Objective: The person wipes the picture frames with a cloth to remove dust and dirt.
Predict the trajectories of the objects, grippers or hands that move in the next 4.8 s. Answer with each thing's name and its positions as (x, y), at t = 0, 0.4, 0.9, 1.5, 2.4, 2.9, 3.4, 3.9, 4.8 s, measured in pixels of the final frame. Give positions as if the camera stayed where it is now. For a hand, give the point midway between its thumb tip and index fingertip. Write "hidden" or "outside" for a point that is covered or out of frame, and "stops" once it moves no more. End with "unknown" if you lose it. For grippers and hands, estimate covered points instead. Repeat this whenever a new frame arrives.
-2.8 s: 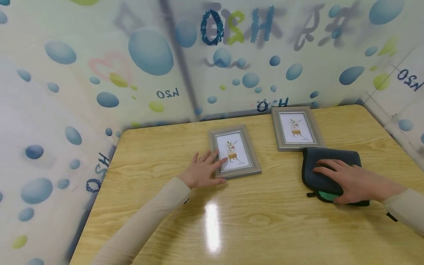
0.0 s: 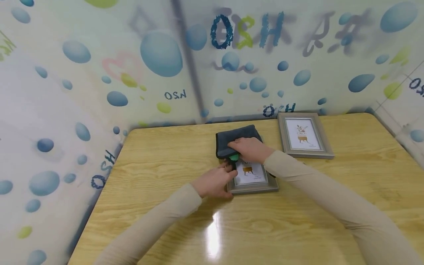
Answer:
dark gray and green cloth: (240, 143) (260, 143) (242, 144) (255, 144) (260, 135) (239, 138) (236, 138) (234, 138) (265, 136)
right hand: (231, 152) (253, 151) (233, 153) (246, 152) (253, 140) (228, 142) unknown

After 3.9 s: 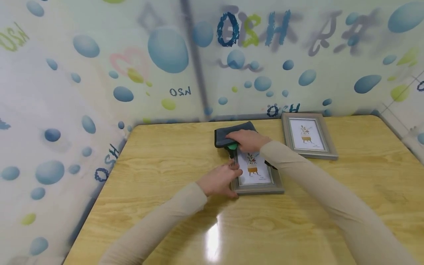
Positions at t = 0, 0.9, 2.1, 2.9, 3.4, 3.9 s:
dark gray and green cloth: (237, 135) (269, 135) (268, 145) (274, 173) (263, 143) (263, 156)
gray picture frame: (254, 166) (251, 165) (250, 164) (250, 163) (247, 162) (246, 162)
left hand: (237, 185) (232, 183) (231, 183) (231, 183) (228, 181) (227, 180)
right hand: (229, 140) (262, 140) (261, 155) (273, 185) (258, 153) (263, 167)

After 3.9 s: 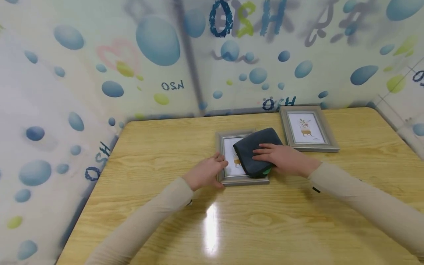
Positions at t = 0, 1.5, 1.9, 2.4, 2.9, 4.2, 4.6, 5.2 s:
dark gray and green cloth: (259, 152) (258, 134) (261, 145) (262, 139) (264, 149) (255, 130) (243, 130) (244, 133)
right hand: (259, 162) (249, 134) (250, 143) (249, 134) (251, 143) (246, 129) (231, 140) (236, 145)

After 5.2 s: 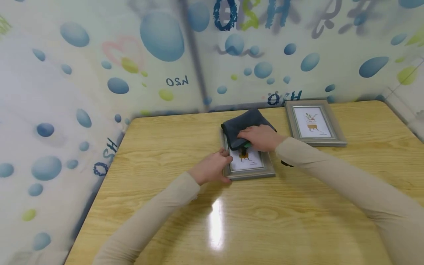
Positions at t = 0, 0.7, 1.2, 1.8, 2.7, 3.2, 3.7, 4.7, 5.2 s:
dark gray and green cloth: (248, 129) (239, 131) (257, 132) (242, 136) (248, 141) (259, 142) (259, 142) (244, 151) (258, 145)
left hand: (229, 173) (228, 174) (228, 172) (228, 174) (228, 168) (228, 170) (221, 154) (222, 139) (222, 140)
right hand: (241, 141) (227, 141) (246, 145) (231, 147) (240, 154) (250, 156) (255, 154) (234, 163) (247, 157)

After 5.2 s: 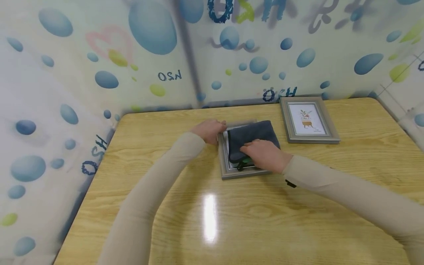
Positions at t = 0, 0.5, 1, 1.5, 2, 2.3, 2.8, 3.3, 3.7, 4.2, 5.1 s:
dark gray and green cloth: (253, 143) (250, 146) (243, 152) (264, 147) (244, 155) (263, 151) (265, 152) (265, 152) (252, 161) (265, 155) (254, 167)
left hand: (216, 137) (216, 137) (216, 137) (216, 138) (216, 136) (215, 136) (221, 136) (225, 135) stops
right hand: (242, 155) (243, 160) (235, 165) (255, 162) (238, 168) (256, 165) (260, 164) (259, 164) (242, 173) (256, 169) (257, 177)

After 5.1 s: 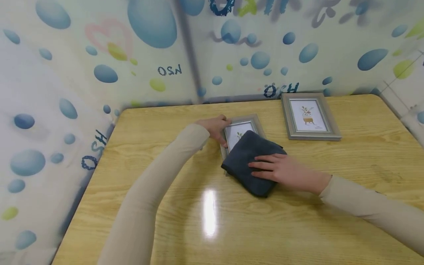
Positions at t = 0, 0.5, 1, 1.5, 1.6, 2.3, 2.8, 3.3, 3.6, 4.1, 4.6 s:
dark gray and green cloth: (254, 163) (248, 164) (247, 165) (257, 163) (246, 165) (263, 162) (279, 157) (266, 144) (248, 139) (253, 151) (251, 124)
gray picture frame: (244, 144) (244, 144) (243, 144) (243, 144) (243, 144) (242, 144) (243, 144) (243, 145) (242, 145) (256, 152) (257, 153)
left hand: (227, 133) (226, 131) (225, 132) (226, 132) (226, 131) (226, 132) (226, 132) (222, 152) (220, 168) (227, 176) (232, 174)
right hand: (257, 174) (250, 176) (248, 176) (260, 175) (248, 177) (265, 173) (284, 163) (272, 147) (251, 145) (241, 162) (239, 136)

